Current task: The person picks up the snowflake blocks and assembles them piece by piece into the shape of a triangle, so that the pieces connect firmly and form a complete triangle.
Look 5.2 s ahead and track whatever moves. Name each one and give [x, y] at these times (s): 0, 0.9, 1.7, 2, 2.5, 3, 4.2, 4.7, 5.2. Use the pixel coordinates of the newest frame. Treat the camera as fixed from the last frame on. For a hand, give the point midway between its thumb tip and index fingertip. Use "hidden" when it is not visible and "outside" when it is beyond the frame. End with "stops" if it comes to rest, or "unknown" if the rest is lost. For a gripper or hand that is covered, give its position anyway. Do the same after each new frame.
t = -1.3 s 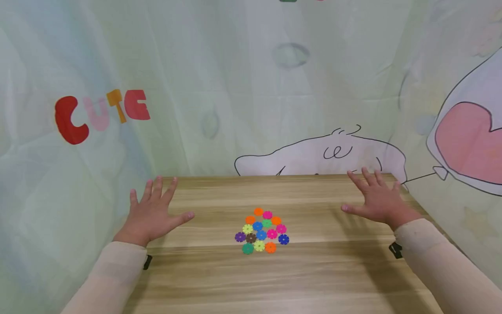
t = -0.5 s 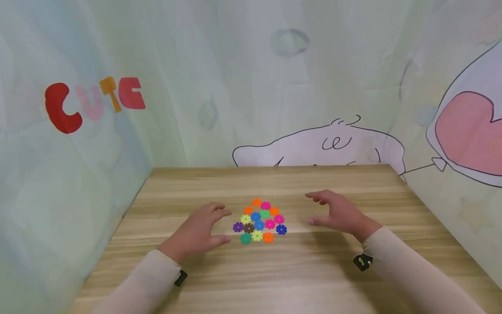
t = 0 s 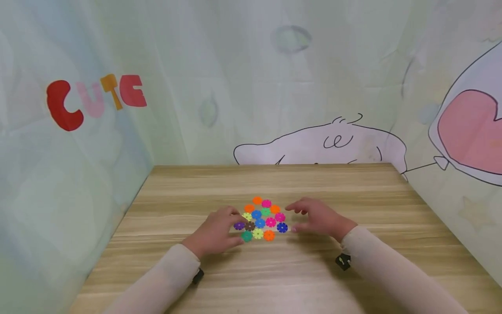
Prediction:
teal green snowflake block: [247, 235] [247, 236] [248, 235] [245, 234] [248, 212] [253, 203] stops
dark blue snowflake block: [282, 228] [282, 227] [285, 228] [285, 229] [275, 211] [269, 201] [268, 208] [267, 206] [263, 203]
left hand: [237, 231] [241, 235] [239, 235] [237, 234] [239, 211] [243, 203] [245, 209] stops
right hand: [279, 219] [270, 228] [274, 229] [273, 229] [264, 211] [260, 203] [256, 209] stops

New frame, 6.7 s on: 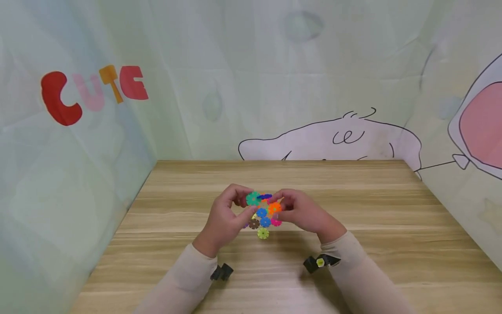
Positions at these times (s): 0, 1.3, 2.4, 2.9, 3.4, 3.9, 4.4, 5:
teal green snowflake block: [253, 200] [255, 201] [243, 206] [244, 208] stops
dark blue snowflake block: [264, 197] [266, 199] [252, 202] [253, 206] stops
orange snowflake block: [275, 209] [278, 197] [262, 200] [263, 202] stops
pale yellow snowflake block: [264, 233] [264, 233] [264, 233] [264, 233] [272, 237] [272, 209] [275, 199] [274, 203]
left hand: [246, 199] [248, 201] [249, 198] [255, 202] stops
right hand: [263, 210] [265, 197] [258, 208] [254, 235] [264, 236] [261, 209] [265, 198] [264, 204]

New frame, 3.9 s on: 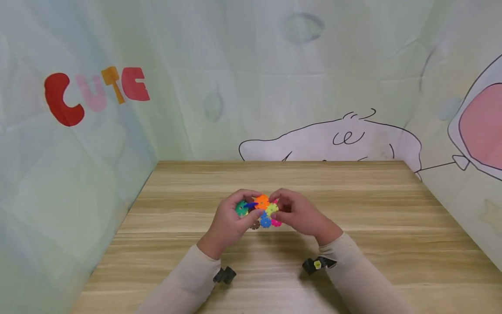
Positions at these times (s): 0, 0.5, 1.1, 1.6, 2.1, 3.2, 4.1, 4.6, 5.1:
teal green snowflake block: [242, 208] [242, 208] [244, 211] [243, 208] [244, 210] [241, 207] [243, 209] [240, 206] [233, 184]
dark blue snowflake block: [252, 205] [251, 206] [253, 208] [251, 206] [253, 208] [250, 204] [251, 207] [249, 205] [239, 190]
orange snowflake block: [262, 202] [261, 202] [264, 205] [262, 202] [263, 205] [260, 202] [261, 204] [259, 202] [246, 201]
pale yellow snowflake block: [271, 209] [275, 199] [274, 203] [272, 200] [274, 204] [272, 199] [273, 202] [270, 200] [252, 209]
pink snowflake block: [286, 218] [286, 218] [286, 218] [286, 218] [286, 217] [287, 198] [282, 201] [280, 201] [259, 218]
left hand: [253, 203] [253, 203] [255, 206] [253, 204] [255, 206] [252, 202] [253, 205] [247, 199] [229, 184]
right hand: [261, 209] [265, 198] [264, 205] [269, 199] [278, 218] [275, 196] [270, 200] [267, 200] [256, 214]

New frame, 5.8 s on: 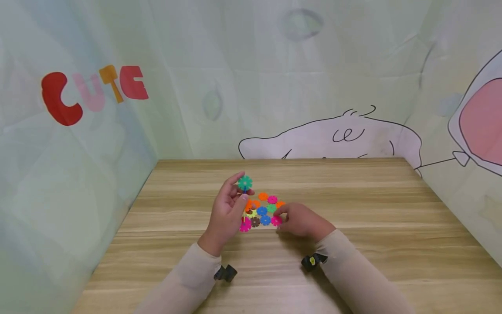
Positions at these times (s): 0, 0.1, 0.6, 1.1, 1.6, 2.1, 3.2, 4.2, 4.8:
teal green snowflake block: [246, 183] [246, 184] [248, 187] [248, 187] [249, 189] [254, 193] [260, 195] [252, 191] [251, 191]
dark blue snowflake block: [245, 192] [246, 193] [247, 195] [248, 196] [250, 197] [254, 201] [259, 205] [253, 199] [252, 198]
orange snowflake block: [248, 206] [249, 207] [250, 208] [251, 209] [252, 210] [256, 214] [259, 214] [256, 213] [255, 213]
pale yellow snowflake block: [246, 215] [246, 215] hidden hidden hidden hidden hidden [252, 224] [251, 223]
pink snowflake block: [246, 225] [246, 225] [247, 229] [247, 230] [247, 230] [250, 234] stops
pink snowflake block: [276, 221] [277, 222] [276, 228] [280, 227] [272, 201] [271, 195] [273, 198] [264, 192] [263, 192]
left hand: [237, 183] [238, 183] [240, 186] [241, 187] [243, 189] [246, 195] [255, 198] [246, 191] [246, 191]
right hand: [266, 222] [268, 223] [268, 227] [269, 227] [262, 202] [261, 193] [263, 199] [255, 219] [258, 226]

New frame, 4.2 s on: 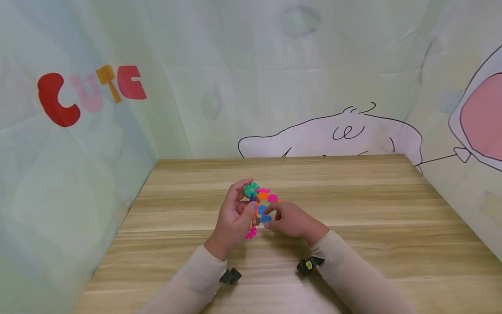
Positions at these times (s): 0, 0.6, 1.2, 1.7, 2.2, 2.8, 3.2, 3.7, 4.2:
teal green snowflake block: [252, 190] [251, 190] [251, 189] [248, 188] [249, 189] [252, 191] [252, 192] [243, 200] [241, 200]
orange snowflake block: [256, 213] [255, 213] [255, 213] [255, 212] [255, 211] [255, 213] [256, 214] [251, 222] [251, 221]
pale yellow snowflake block: [252, 223] [251, 223] [250, 223] [249, 222] [249, 224] [251, 226] [252, 226] [248, 234] [245, 235]
pink snowflake block: [251, 232] [251, 232] [250, 231] [249, 231] [251, 232] [252, 234] [252, 234] [249, 241] [246, 241]
pink snowflake block: [264, 191] [263, 191] [262, 190] [261, 189] [261, 189] [264, 192] [263, 193] [254, 197] [251, 200]
light blue snowflake block: [266, 219] [270, 224] [278, 227] [270, 200] [275, 191] [275, 194] [275, 193] [265, 199] [262, 199]
right hand: [255, 218] [259, 226] [267, 228] [260, 200] [266, 191] [265, 192] [264, 191] [258, 195] [250, 223]

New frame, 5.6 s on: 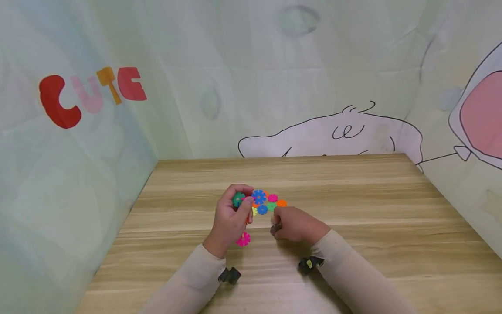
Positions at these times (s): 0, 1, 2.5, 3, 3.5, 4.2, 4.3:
brown snowflake block: [276, 229] [271, 195] [271, 197] [271, 196] [268, 194] [264, 192] [264, 192]
right hand: [267, 229] [260, 193] [260, 198] [261, 195] [248, 211] [237, 218] [234, 216]

